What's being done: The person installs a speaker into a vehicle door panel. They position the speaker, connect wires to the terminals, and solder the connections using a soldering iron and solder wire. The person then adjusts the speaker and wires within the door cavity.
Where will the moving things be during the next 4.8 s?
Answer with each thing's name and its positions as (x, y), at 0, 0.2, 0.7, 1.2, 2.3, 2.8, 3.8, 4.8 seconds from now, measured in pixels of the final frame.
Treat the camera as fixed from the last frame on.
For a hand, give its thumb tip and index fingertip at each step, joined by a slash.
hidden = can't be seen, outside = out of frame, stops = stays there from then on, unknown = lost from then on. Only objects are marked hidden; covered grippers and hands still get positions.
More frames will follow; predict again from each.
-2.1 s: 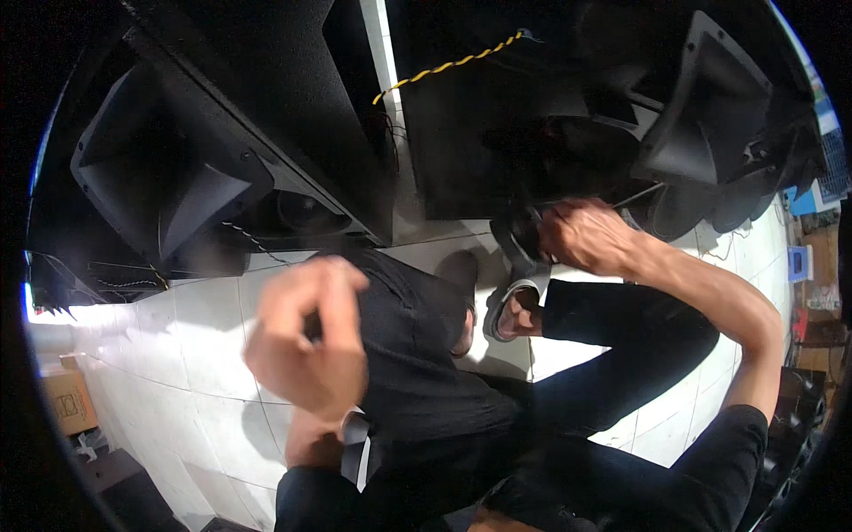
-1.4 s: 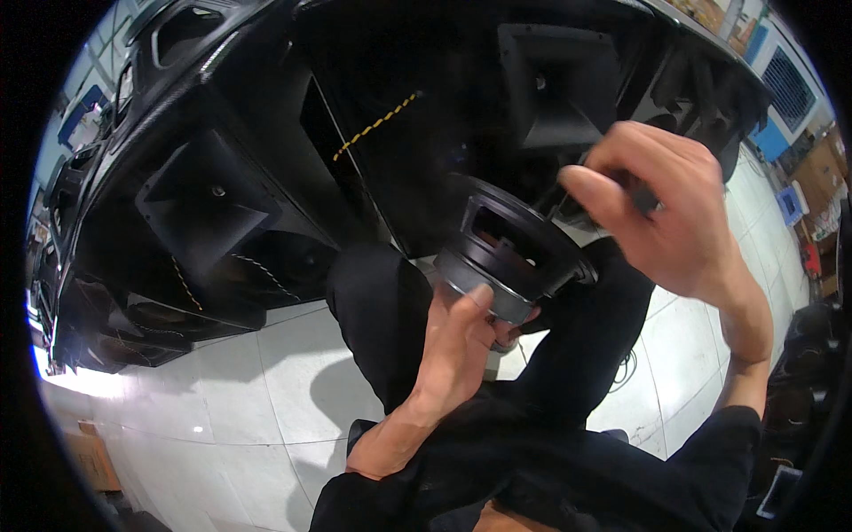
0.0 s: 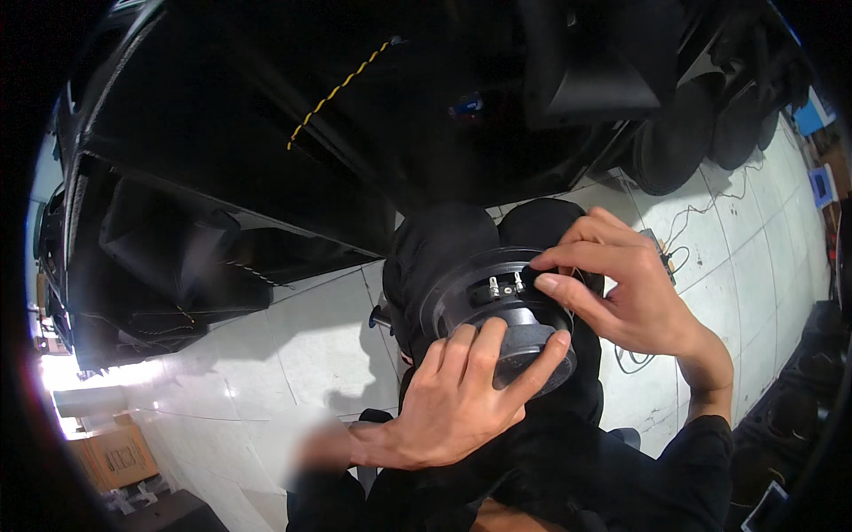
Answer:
black round speaker driver: (503, 319) (502, 315) (500, 313) (504, 309) (491, 306) (502, 293) (419, 141) (438, 144)
left hand: (515, 380)/(566, 341) (517, 370)/(567, 340) (525, 366)/(569, 336) (528, 363)/(567, 331) (526, 369)/(572, 331) (512, 342)/(559, 306) (405, 213)/(421, 127) (427, 210)/(448, 181)
right hand: (550, 287)/(547, 268) (529, 287)/(525, 264) (535, 284)/(526, 268) (546, 268)/(540, 265) (533, 270)/(517, 257) (583, 238)/(582, 211) (489, 198)/(495, 177) (446, 199)/(477, 152)

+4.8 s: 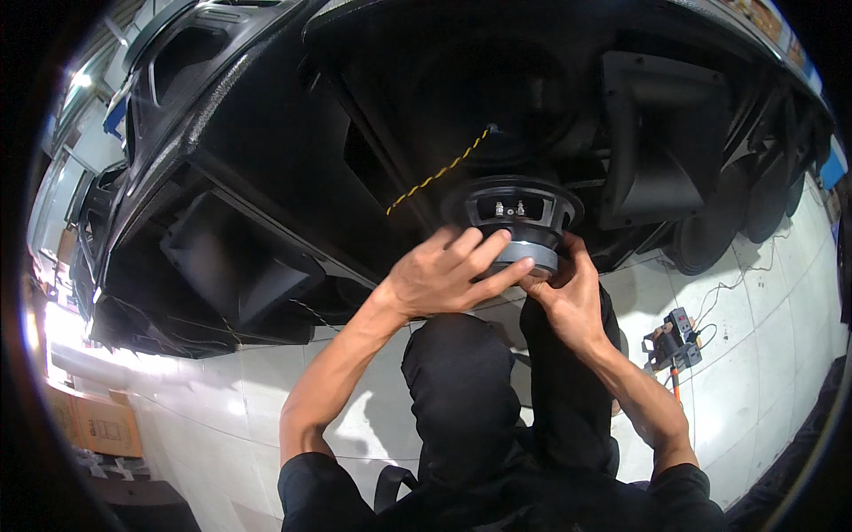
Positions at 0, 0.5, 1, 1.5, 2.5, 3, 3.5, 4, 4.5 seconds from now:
left hand: (499, 284)/(526, 263) (424, 279)/(414, 258) (404, 302)/(394, 280) (481, 285)/(440, 238) (477, 263)/(461, 235) (481, 262)/(461, 231) (491, 262)/(458, 234) (497, 265)/(464, 236) (499, 265)/(470, 246)
right hand: (519, 277)/(546, 236) (535, 280)/(558, 235) (538, 273)/(554, 230) (518, 269)/(537, 223) (524, 264)/(542, 223) (524, 263)/(539, 231) (521, 265)/(549, 228) (539, 259)/(556, 253) (540, 259)/(550, 257)

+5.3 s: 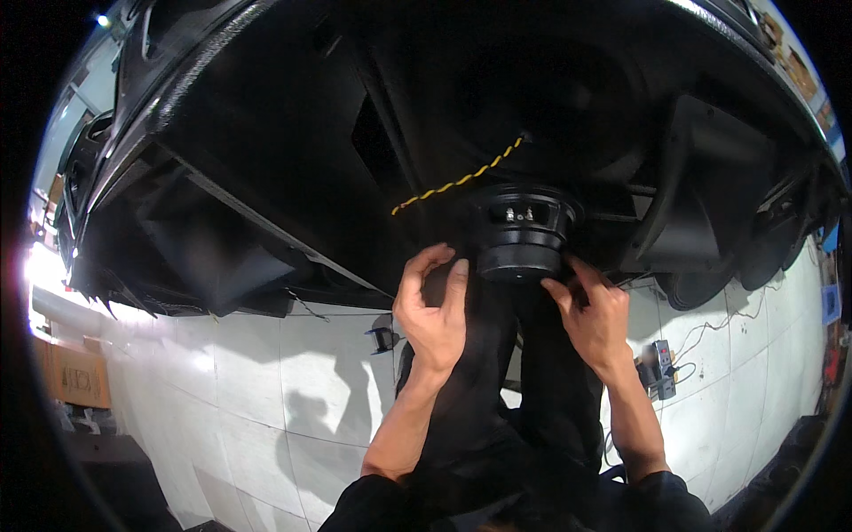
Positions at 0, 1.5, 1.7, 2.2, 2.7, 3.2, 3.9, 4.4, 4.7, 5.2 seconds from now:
yellow and black twisted wire: (459, 182) (525, 207) (528, 210) (506, 211) (507, 213) (514, 199) (509, 202) (521, 203) stops
left hand: (461, 266)/(443, 248) (525, 259)/(522, 250) (527, 265)/(524, 256) (507, 254)/(509, 243) (500, 251)/(509, 245) (494, 244)/(509, 242) (506, 251)/(501, 248) (496, 250)/(500, 239) (507, 258)/(514, 246) (505, 244)/(514, 237)
right hand: (550, 283)/(568, 259) (519, 297)/(510, 304) (524, 307)/(511, 318) (618, 322)/(616, 321) (608, 311)/(603, 306) (508, 272)/(492, 271) (532, 264)/(536, 262) (521, 283)/(529, 279) (503, 295)/(519, 283) (508, 297)/(521, 277)

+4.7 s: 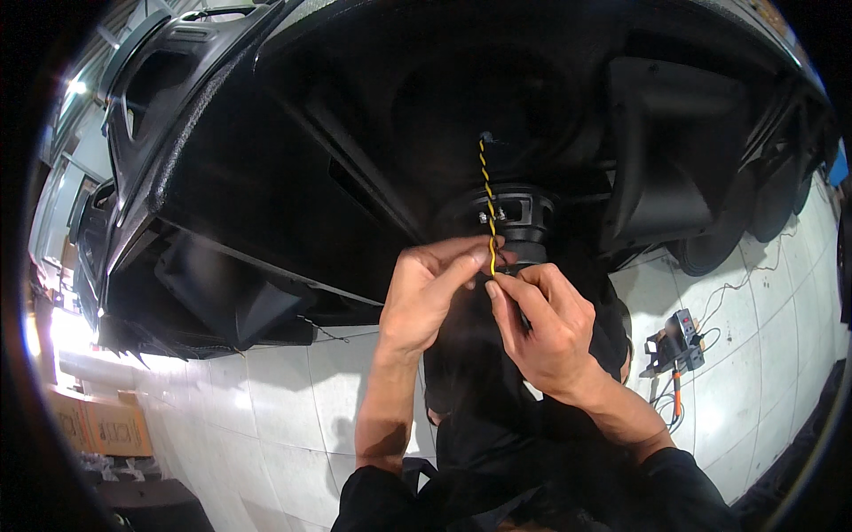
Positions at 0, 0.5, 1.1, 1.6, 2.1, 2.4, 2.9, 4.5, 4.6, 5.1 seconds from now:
yellow and black twisted wire: (490, 206) (486, 205) (477, 203) (470, 205) (468, 191) (476, 192) (480, 191) (495, 192) (495, 192) (504, 187)
left hand: (488, 258)/(495, 246) (482, 246)/(492, 238) (475, 254)/(483, 243) (477, 246)/(487, 237) (487, 226)/(486, 223) (488, 223)/(485, 221) (488, 219)/(483, 215) (495, 229)/(489, 224) (496, 229)/(490, 224) (500, 224)/(493, 214)
right hand: (489, 295)/(501, 280) (494, 296)/(503, 275) (526, 268)/(522, 262) (516, 274)/(521, 250) (527, 207)/(519, 199) (526, 202)/(518, 197) (526, 198)/(519, 191) (531, 222)/(522, 202) (530, 220)/(519, 201) (533, 196)/(530, 191)

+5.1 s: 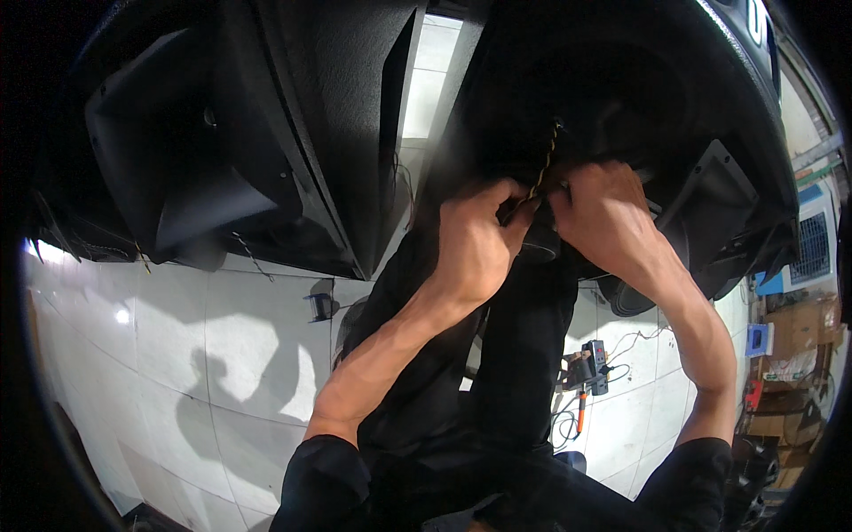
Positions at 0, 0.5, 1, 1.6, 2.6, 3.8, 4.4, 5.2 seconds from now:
yellow and black twisted wire: (543, 173) (546, 172) (545, 170) (543, 168) (538, 171) (536, 173) (527, 169) (524, 163)
left hand: (527, 205)/(525, 193) (533, 202)/(529, 197) (532, 201)/(525, 195) (532, 201)/(524, 196) (528, 204)/(522, 197) (526, 201)/(516, 201) (524, 203)/(515, 190) (508, 215)/(502, 201)

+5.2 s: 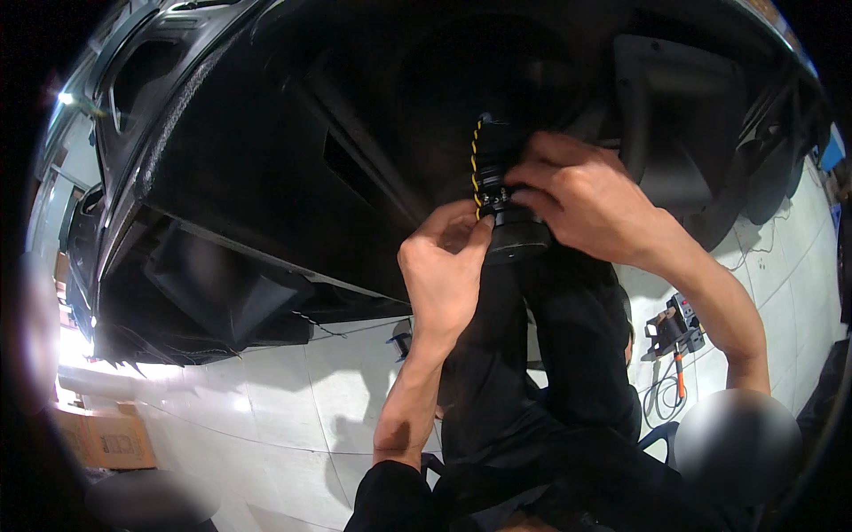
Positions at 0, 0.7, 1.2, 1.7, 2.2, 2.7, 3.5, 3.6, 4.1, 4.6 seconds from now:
yellow and black twisted wire: (475, 173) (510, 170) (505, 150) (514, 147) (513, 146) (510, 155) stops
left hand: (485, 224)/(479, 213) (479, 232)/(476, 225) (479, 224)/(477, 217) (475, 197)/(475, 188) (473, 204)/(475, 186) (478, 210)/(474, 199) (478, 215)/(476, 205) (478, 215)/(476, 206) (473, 221)/(478, 203) (469, 205)/(487, 194)
right hand: (525, 198)/(519, 178) (517, 199)/(523, 185) (517, 222)/(512, 198) (512, 212)/(513, 185) (511, 211)/(515, 190) (511, 216)/(503, 200) (507, 234)/(500, 202) (507, 235)/(501, 203) (509, 230)/(503, 207) (507, 216)/(499, 208)

